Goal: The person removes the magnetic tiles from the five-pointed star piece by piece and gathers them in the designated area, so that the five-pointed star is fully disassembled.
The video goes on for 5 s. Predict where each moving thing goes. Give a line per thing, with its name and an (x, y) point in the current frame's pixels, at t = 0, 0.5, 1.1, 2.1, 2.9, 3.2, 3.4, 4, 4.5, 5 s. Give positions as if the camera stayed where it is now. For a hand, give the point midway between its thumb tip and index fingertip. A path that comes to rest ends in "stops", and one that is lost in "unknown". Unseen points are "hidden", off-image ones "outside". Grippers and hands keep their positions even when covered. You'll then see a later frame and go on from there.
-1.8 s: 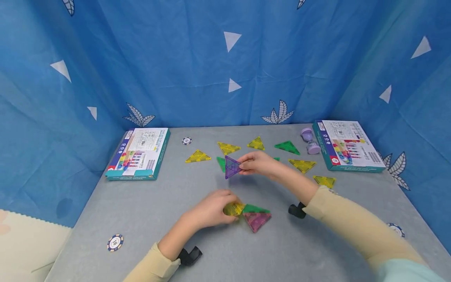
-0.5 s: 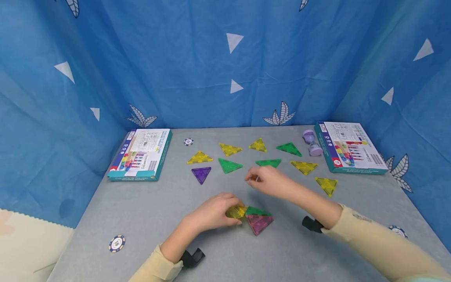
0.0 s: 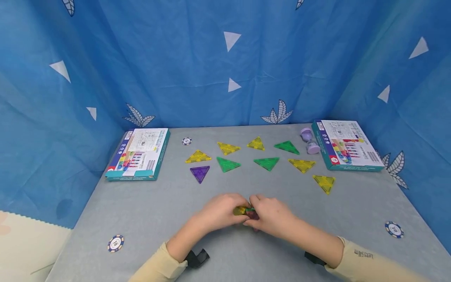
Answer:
pink triangular magnetic tile: (254, 215) (257, 209) (274, 202) (286, 181) stops
purple triangular magnetic tile: hidden hidden (262, 211) (262, 211) (262, 211) (260, 208) (261, 210) (268, 182) (241, 181) (243, 182)
green right-triangle magnetic tile: (250, 209) (253, 206) (257, 202) (257, 204) (256, 203) (254, 203) (255, 202) (257, 204) stops
right hand: (249, 220) (256, 215) (266, 206) (301, 175) (269, 204) (264, 203) (267, 204) (273, 179) (247, 179) (252, 177)

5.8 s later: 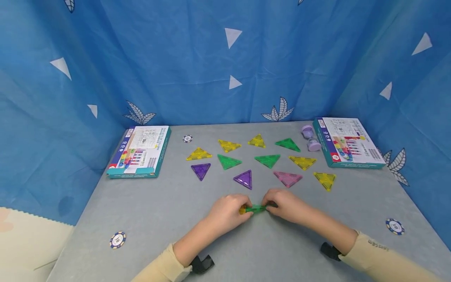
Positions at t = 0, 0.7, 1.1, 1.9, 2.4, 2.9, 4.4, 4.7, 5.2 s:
green right-triangle magnetic tile: (256, 209) (255, 205) (237, 177) (209, 194) stops
yellow triangular magnetic tile: hidden hidden hidden hidden (240, 210) (240, 207) (192, 178) (180, 178) (174, 179)
yellow triangular magnetic tile: (243, 210) (239, 210) (239, 212) (240, 213) (236, 211) (232, 205) (233, 208) stops
left hand: (252, 213) (242, 217) (242, 219) (243, 220) (237, 216) (231, 212) (232, 213) (229, 217) (230, 218)
right hand: (265, 211) (265, 204) (248, 178) (222, 183) (239, 212) (237, 215) (200, 169) (187, 171) (180, 172)

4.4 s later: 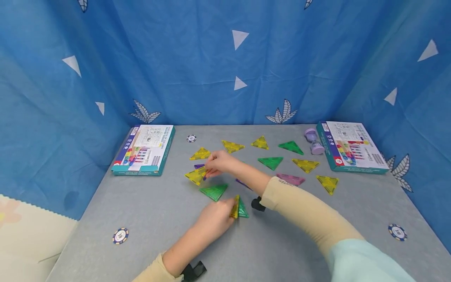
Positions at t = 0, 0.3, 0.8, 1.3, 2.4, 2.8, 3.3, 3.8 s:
yellow triangular magnetic tile: (196, 176) (184, 177) stops
yellow triangular magnetic tile: (235, 208) (236, 208) (236, 211) (235, 208) (231, 206) (231, 206) (222, 197) (184, 151)
left hand: (234, 213) (231, 217) (232, 217) (233, 214) (230, 211) (232, 211) (218, 197) (179, 148)
right hand: (204, 168) (191, 170) (184, 171) (201, 162) (247, 205) (246, 209) (254, 209) (254, 210)

